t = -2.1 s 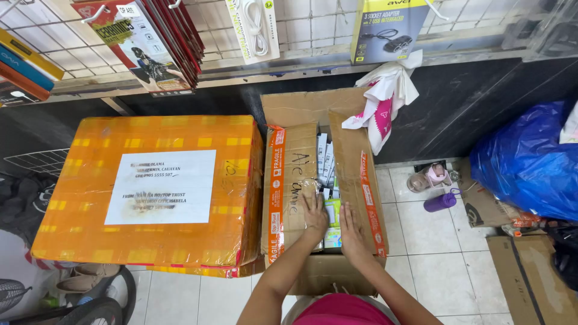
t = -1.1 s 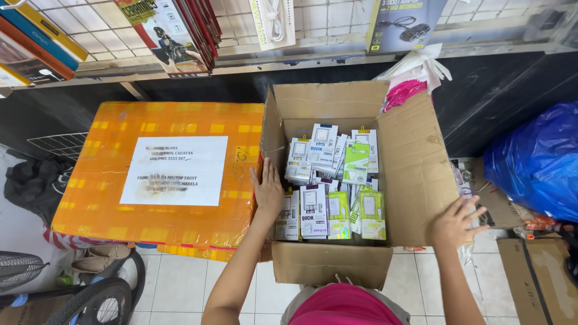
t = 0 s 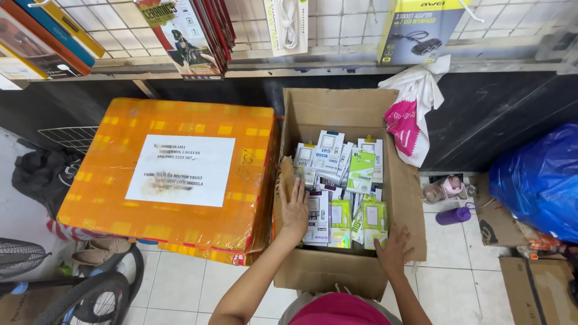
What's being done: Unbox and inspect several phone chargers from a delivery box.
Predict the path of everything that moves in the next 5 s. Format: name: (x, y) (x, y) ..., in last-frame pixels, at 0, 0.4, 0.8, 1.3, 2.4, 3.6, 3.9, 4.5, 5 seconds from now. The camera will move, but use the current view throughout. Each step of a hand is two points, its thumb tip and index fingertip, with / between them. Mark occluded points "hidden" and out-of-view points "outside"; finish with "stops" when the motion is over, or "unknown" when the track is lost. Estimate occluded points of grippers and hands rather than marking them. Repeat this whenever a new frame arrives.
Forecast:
stack of green charger packs: (374, 224) (374, 224) (374, 224) (374, 226) (365, 230) (388, 231) (388, 232) (383, 223) (362, 206)
left hand: (300, 209)/(305, 188) (286, 210)/(288, 186) (331, 231)/(326, 203) (335, 238)/(323, 218) (328, 240)/(323, 236) (377, 236)/(352, 217) (376, 235)/(352, 222) (370, 232)/(347, 216) (361, 211)/(347, 205)
right hand: (374, 239)/(396, 222) (375, 242)/(394, 225) (373, 242)/(387, 225) (362, 234)/(366, 225) (333, 228)/(353, 220) (410, 231)/(417, 227) (406, 230)/(412, 227) (403, 218)/(405, 217) (370, 204)/(368, 200)

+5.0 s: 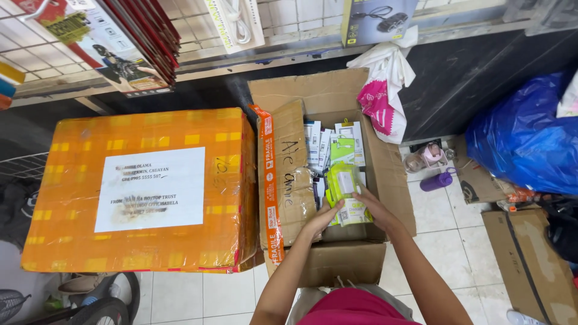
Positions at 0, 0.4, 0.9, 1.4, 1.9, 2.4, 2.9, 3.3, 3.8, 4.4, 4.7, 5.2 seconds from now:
stack of green charger packs: (346, 194) (334, 193) (307, 213) (302, 211) (309, 206) (328, 201) (332, 202) (322, 185) (246, 201) (191, 221) (187, 216) (174, 207)
left hand: (345, 201)/(331, 194) (331, 195)/(311, 186) (290, 219)/(301, 221) (291, 217)/(303, 217) (298, 212)/(308, 211) (319, 205)/(329, 204) (328, 208)/(311, 186) (307, 187)/(299, 172) (223, 207)/(213, 190) (158, 228)/(169, 210) (151, 220)/(167, 203) (138, 213)/(156, 200)
right hand: (354, 193)/(351, 188) (347, 185)/(343, 178) (344, 173)/(346, 177) (338, 167)/(353, 170) (347, 192)/(352, 184) (348, 205)/(349, 197) (356, 201)/(342, 191) (346, 185)/(326, 183) (272, 195)/(251, 197) (214, 217)/(204, 215) (211, 214)/(203, 209) (190, 208)/(188, 200)

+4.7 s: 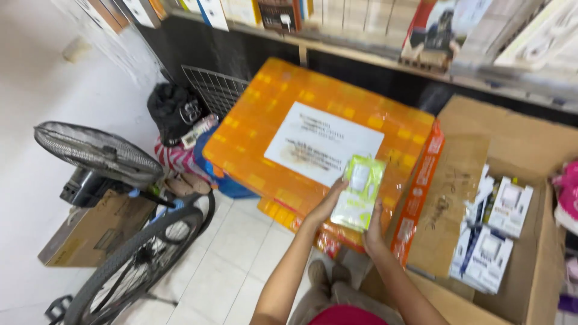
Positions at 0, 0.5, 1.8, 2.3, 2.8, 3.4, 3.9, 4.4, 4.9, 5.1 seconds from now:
brown cardboard delivery box: (483, 217) (483, 217) (483, 217) (483, 217) (483, 217) (483, 217) (483, 217) (483, 217) (498, 242) (494, 243)
stack of green charger packs: (358, 193) (353, 180) (244, 130) (236, 123) (243, 120) stops
left hand: (346, 180)/(349, 173) (341, 168)/(339, 165) (230, 115)/(248, 124) (198, 126)/(211, 121) (207, 126)/(224, 122) (251, 133)/(247, 111) (391, 236)/(393, 211) (401, 246)/(402, 217) (444, 304)/(453, 290) (445, 320)/(450, 314)
right hand: (383, 205)/(366, 196) (375, 190)/(362, 180) (254, 129)/(261, 130) (217, 151)/(258, 124) (230, 152)/(263, 125) (384, 196)/(390, 190) (433, 278)/(463, 277) (422, 288)/(447, 284) (456, 279)/(471, 283) (455, 275)/(464, 274)

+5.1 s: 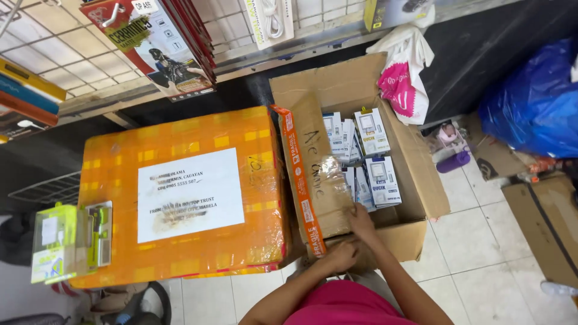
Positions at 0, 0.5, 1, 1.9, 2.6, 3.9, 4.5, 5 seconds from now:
brown cardboard delivery box: (354, 162) (353, 164) (341, 164) stops
stack of white and purple charger boxes: hidden (336, 206) (334, 212) (347, 197) (331, 194) (313, 206) (315, 195) (304, 179)
left hand: (358, 253)/(360, 244) (310, 204)/(300, 195) (296, 212)/(294, 204) (300, 214)/(297, 208) (305, 217)/(301, 212) (301, 204)/(309, 200) (299, 197)/(310, 188) (291, 190)/(302, 180)
right hand: (346, 210)/(352, 202) (296, 254)/(295, 213) (333, 218)/(351, 195) (349, 207)/(353, 200) (331, 200)/(352, 185) (327, 214)/(329, 184) (342, 212)/(332, 187) (363, 171)/(342, 158)

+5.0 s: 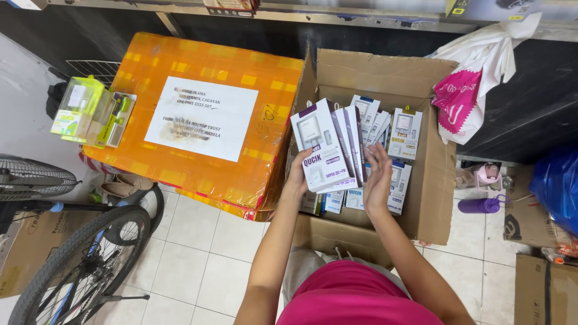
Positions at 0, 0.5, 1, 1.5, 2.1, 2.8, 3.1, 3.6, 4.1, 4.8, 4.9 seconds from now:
stack of white and purple charger boxes: (327, 147) (306, 153) (225, 145) (160, 119) (157, 115) (155, 121) (154, 125) (158, 121) (134, 110) (132, 116) (132, 116)
left hand: (310, 150)/(324, 147) (272, 154)/(286, 153) (200, 142)/(214, 143) (130, 109)/(143, 103) (129, 108)/(116, 95) (122, 115)/(113, 106) (117, 116)/(115, 111) (125, 114)/(125, 110) (137, 120)/(120, 96) (189, 155)/(179, 122) (213, 167)/(205, 134)
right hand: (386, 161)/(373, 141) (348, 150)/(324, 148) (242, 143)/(259, 120) (145, 116)/(175, 107) (137, 117)/(164, 104) (135, 127)/(164, 111) (133, 131)/(158, 112) (134, 116)/(161, 109) (114, 124)/(137, 99) (266, 169)/(275, 156) (296, 187)/(310, 175)

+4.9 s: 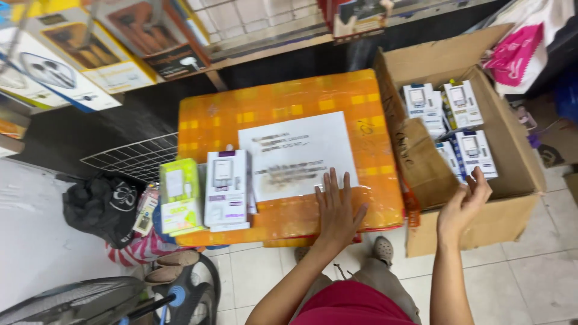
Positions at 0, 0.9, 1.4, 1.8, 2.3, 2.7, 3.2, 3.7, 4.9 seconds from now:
bunch of white and purple charger boxes: hidden hidden hidden hidden (437, 113) (447, 114) (451, 128) (475, 150) (416, 179)
left hand: (365, 204)/(343, 174) (440, 227)/(438, 204) (437, 226)/(437, 204) (454, 193)/(443, 192) (435, 163)/(431, 163) (433, 163)/(430, 161) (429, 169)/(428, 167) (466, 157)/(441, 161) (410, 190)/(407, 190)
right hand: (463, 186)/(477, 169) (457, 213)/(466, 196) (451, 211)/(469, 194) (454, 201)/(460, 189) (449, 143)/(448, 139) (439, 125)/(445, 132) (462, 133)/(455, 138) (489, 157)/(473, 162) (417, 190)/(405, 188)

